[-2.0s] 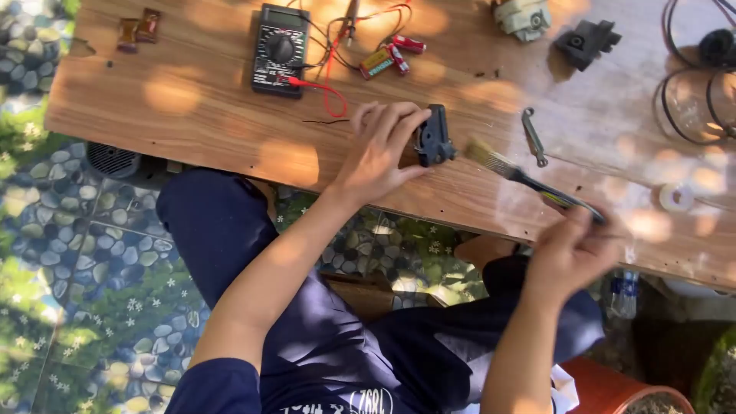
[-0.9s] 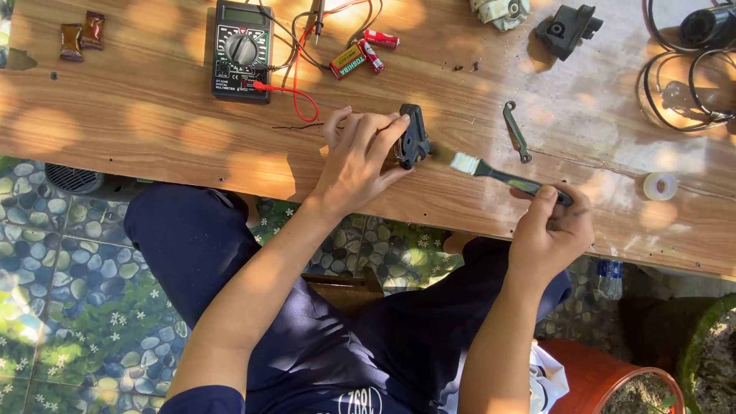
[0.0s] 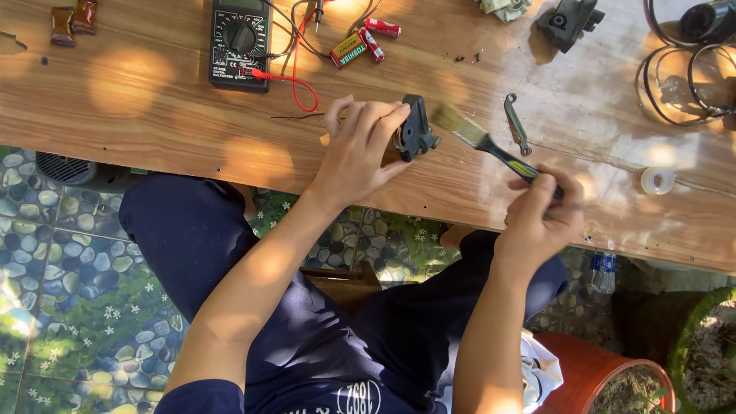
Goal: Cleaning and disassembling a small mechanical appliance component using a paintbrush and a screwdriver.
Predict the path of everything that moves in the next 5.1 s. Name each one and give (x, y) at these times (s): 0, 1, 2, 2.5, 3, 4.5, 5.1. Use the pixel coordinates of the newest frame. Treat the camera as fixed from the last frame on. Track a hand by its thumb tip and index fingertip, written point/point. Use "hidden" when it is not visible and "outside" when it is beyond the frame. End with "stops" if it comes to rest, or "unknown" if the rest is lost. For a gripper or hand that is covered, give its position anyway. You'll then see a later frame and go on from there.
dark gray plastic gearbox housing: (415, 128) (415, 130) (412, 129) (411, 129) (404, 148) (406, 160) (401, 151)
paintbrush with black and yellow handle: (498, 152) (494, 156) (497, 162) (498, 149) (481, 150) (471, 188) (468, 191)
slim clear-handled screwdriver: hidden (560, 197) (560, 183) (564, 181) hidden hidden hidden
left hand: (409, 159)/(411, 106) (408, 164)/(408, 107) (412, 154)/(404, 108) (410, 156)/(400, 107) (429, 177)/(388, 96) (395, 171)/(383, 170) (394, 169)/(381, 168)
right hand: (550, 178)/(546, 169) (547, 167)/(530, 162) (539, 167)/(539, 163) (551, 157)/(537, 156) (525, 156)/(515, 152) (507, 191)/(503, 187) (505, 195)/(502, 191)

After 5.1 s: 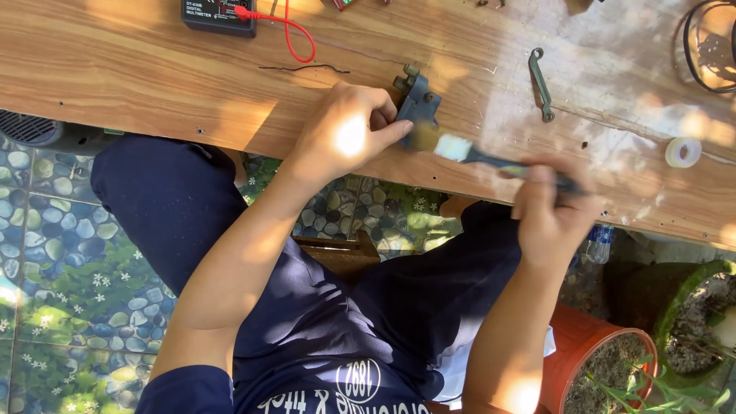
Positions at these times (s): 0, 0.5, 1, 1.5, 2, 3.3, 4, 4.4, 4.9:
dark gray plastic gearbox housing: (417, 107) (427, 103) (432, 101) (434, 111) (410, 131) (449, 135) (475, 120) (476, 99) (455, 85)
paintbrush with black and yellow handle: (492, 160) (513, 135) (523, 127) (554, 133) (514, 161) (563, 159) (572, 160) (587, 147) (529, 149)
slim clear-handled screwdriver: hidden hidden hidden (626, 196) (597, 202) hidden hidden (637, 223) hidden
left hand: (406, 129)/(391, 127) (409, 122)/(395, 120) (408, 116)/(402, 113) (406, 114)/(397, 116) (394, 107)/(398, 117) (431, 117)/(418, 123) (460, 116)/(459, 106) (455, 103)/(454, 91) (441, 90)/(439, 84)
right hand: (537, 168)/(533, 162) (562, 153)/(557, 153) (580, 146)/(563, 142) (637, 160)/(615, 158) (587, 167)/(567, 167) (622, 180)/(603, 175) (639, 195)/(628, 194) (644, 187)/(634, 179) (580, 180)/(561, 166)

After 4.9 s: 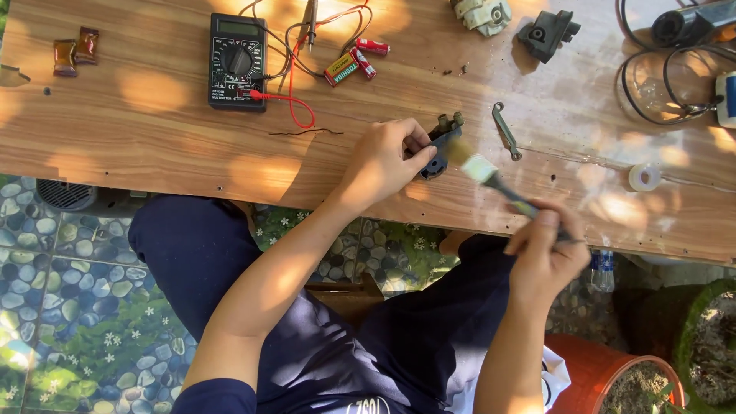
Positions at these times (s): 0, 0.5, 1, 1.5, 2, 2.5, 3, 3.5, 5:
dark gray plastic gearbox housing: (438, 147) (445, 140) (440, 141) (447, 157) (443, 167) (448, 165) (459, 171) (464, 137) (459, 132)
paintbrush with black and yellow handle: (506, 191) (490, 194) (518, 187) (527, 186) (514, 194) (531, 194) (545, 194) (521, 184) (537, 188)
slim clear-handled screwdriver: hidden hidden hidden hidden hidden hidden (606, 244) (569, 231) (604, 255)
left hand: (427, 152)/(425, 147) (429, 147)/(426, 143) (426, 146)/(419, 142) (432, 160)/(429, 155) (436, 167)/(433, 159) (434, 165)/(433, 157) (439, 168)/(440, 158) (440, 138)/(442, 134) (434, 141)/(452, 129)
right hand: (552, 211)/(535, 202) (533, 208)/(517, 202) (566, 206)/(547, 197) (565, 205)/(549, 198) (564, 208)/(544, 209) (582, 215)/(576, 214) (596, 213)/(589, 213) (548, 209)/(541, 202) (588, 210)/(587, 200)

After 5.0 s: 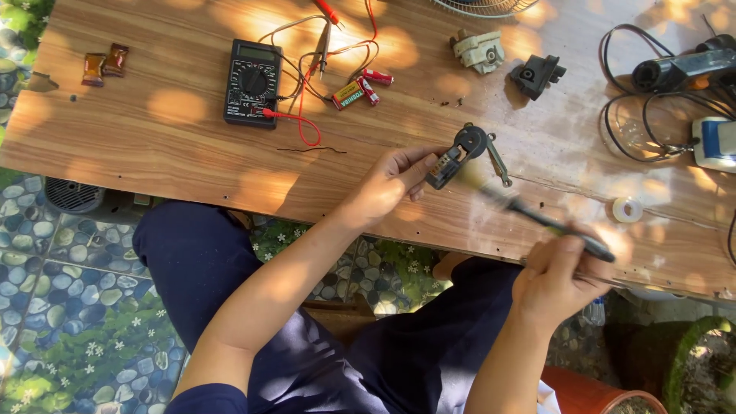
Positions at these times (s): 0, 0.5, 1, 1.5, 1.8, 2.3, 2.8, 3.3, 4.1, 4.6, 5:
dark gray plastic gearbox housing: (457, 156) (455, 159) (452, 159) (451, 163) (449, 163) (444, 160) (444, 161) (446, 165) (422, 46) (432, 60) (432, 60)
paintbrush with black and yellow handle: (529, 212) (513, 221) (514, 227) (519, 210) (529, 215) (543, 215) (516, 209) (511, 195) (576, 197) (511, 183) (503, 185)
slim clear-handled screwdriver: (592, 278) (586, 277) (586, 283) (564, 266) (575, 269) (591, 271) (577, 257) (565, 232) (566, 213) (566, 204) (599, 201)
beige plastic gearbox housing: (478, 51) (478, 51) (478, 51) (478, 51) (478, 51) (478, 51) (478, 51) (478, 51) (478, 51) (478, 51) (484, 67)
left hand: (433, 163)/(450, 153) (433, 157)/(446, 150) (432, 155)/(443, 149) (433, 161)/(443, 158) (431, 163)/(442, 158) (426, 169)/(431, 159) (425, 170)/(430, 161) (426, 175)/(430, 165) (393, 37)/(391, 27) (453, 73)/(464, 52) (468, 83)/(476, 33)
right hand: (577, 234)/(576, 225) (559, 242)/(558, 231) (548, 240)/(554, 233) (542, 230)/(552, 218) (568, 231)/(566, 218) (594, 234)/(589, 221) (565, 220)/(564, 211) (547, 200)/(552, 195) (609, 207)/(616, 207) (555, 194)/(565, 178) (580, 198)/(589, 183)

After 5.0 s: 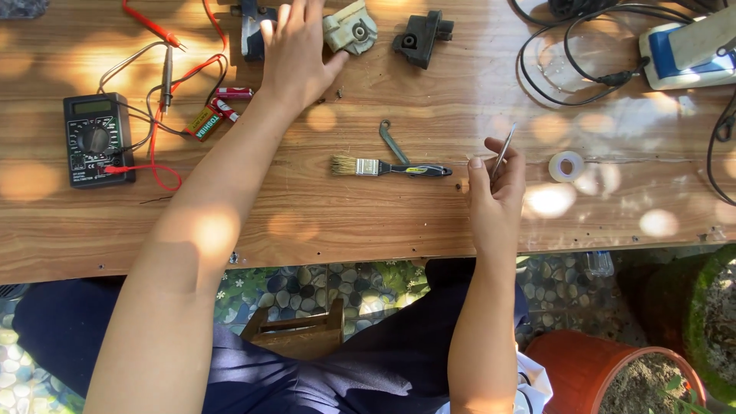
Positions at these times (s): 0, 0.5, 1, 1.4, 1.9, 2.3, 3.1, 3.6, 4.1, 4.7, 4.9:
slim clear-handled screwdriver: (499, 161) (523, 167) (513, 158) (494, 131) (488, 133) (440, 158) (335, 165) (339, 152) (340, 170) stops
beige plastic gearbox housing: (350, 29) (311, 139) (280, 166) (280, 166) (280, 166) (280, 166) (292, 180) (260, 180) (264, 181) (286, 171) (286, 171)
small dark screw: (338, 93) (338, 93) (338, 93) (339, 105) hidden hidden hidden hidden hidden hidden (287, 189)
left hand: (339, 54)/outside (278, 147)/(299, 90) (292, 117)/(320, 91) (333, 100)/(334, 94) (262, 155)/(256, 149) (238, 173)/(227, 168) (243, 184)/(252, 182) (231, 207)/(238, 196) (253, 202)/(254, 200) (286, 196)/(282, 195) (287, 192)/(285, 182)
right hand: (476, 163)/(487, 141) (506, 167)/(524, 138) (517, 149)/(527, 118) (476, 142)/(486, 122) (474, 143)/(484, 122) (432, 167)/(426, 155) (322, 173)/(329, 192) (332, 157)/(320, 160) (327, 185)/(329, 174) (320, 188)/(328, 173) (320, 189)/(328, 174)

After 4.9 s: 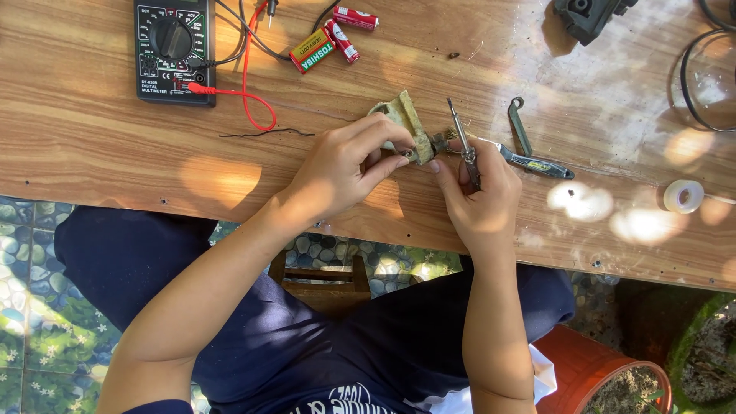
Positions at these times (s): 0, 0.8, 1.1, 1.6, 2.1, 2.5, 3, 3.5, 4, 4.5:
slim clear-handled screwdriver: (467, 148) (471, 148) (473, 148) (482, 146) (499, 144) (495, 146) (464, 143) stops
small dark screw: (407, 153) hidden hidden hidden (370, 165) (369, 166) hidden hidden hidden hidden
left hand: (405, 157)/(412, 146) (402, 155)/(423, 128) (397, 150)/(440, 128) (414, 171)/(412, 98) (340, 99)/(335, 164) (358, 173)/(359, 167) (398, 147)/(396, 150) (401, 152)/(399, 159) stops
right hand: (434, 158)/(452, 145) (435, 158)/(453, 144) (438, 157)/(456, 141) (445, 157)/(461, 144) (468, 149)/(473, 142) (462, 151)/(470, 144) (433, 150)/(449, 130) (429, 153)/(446, 131) stops

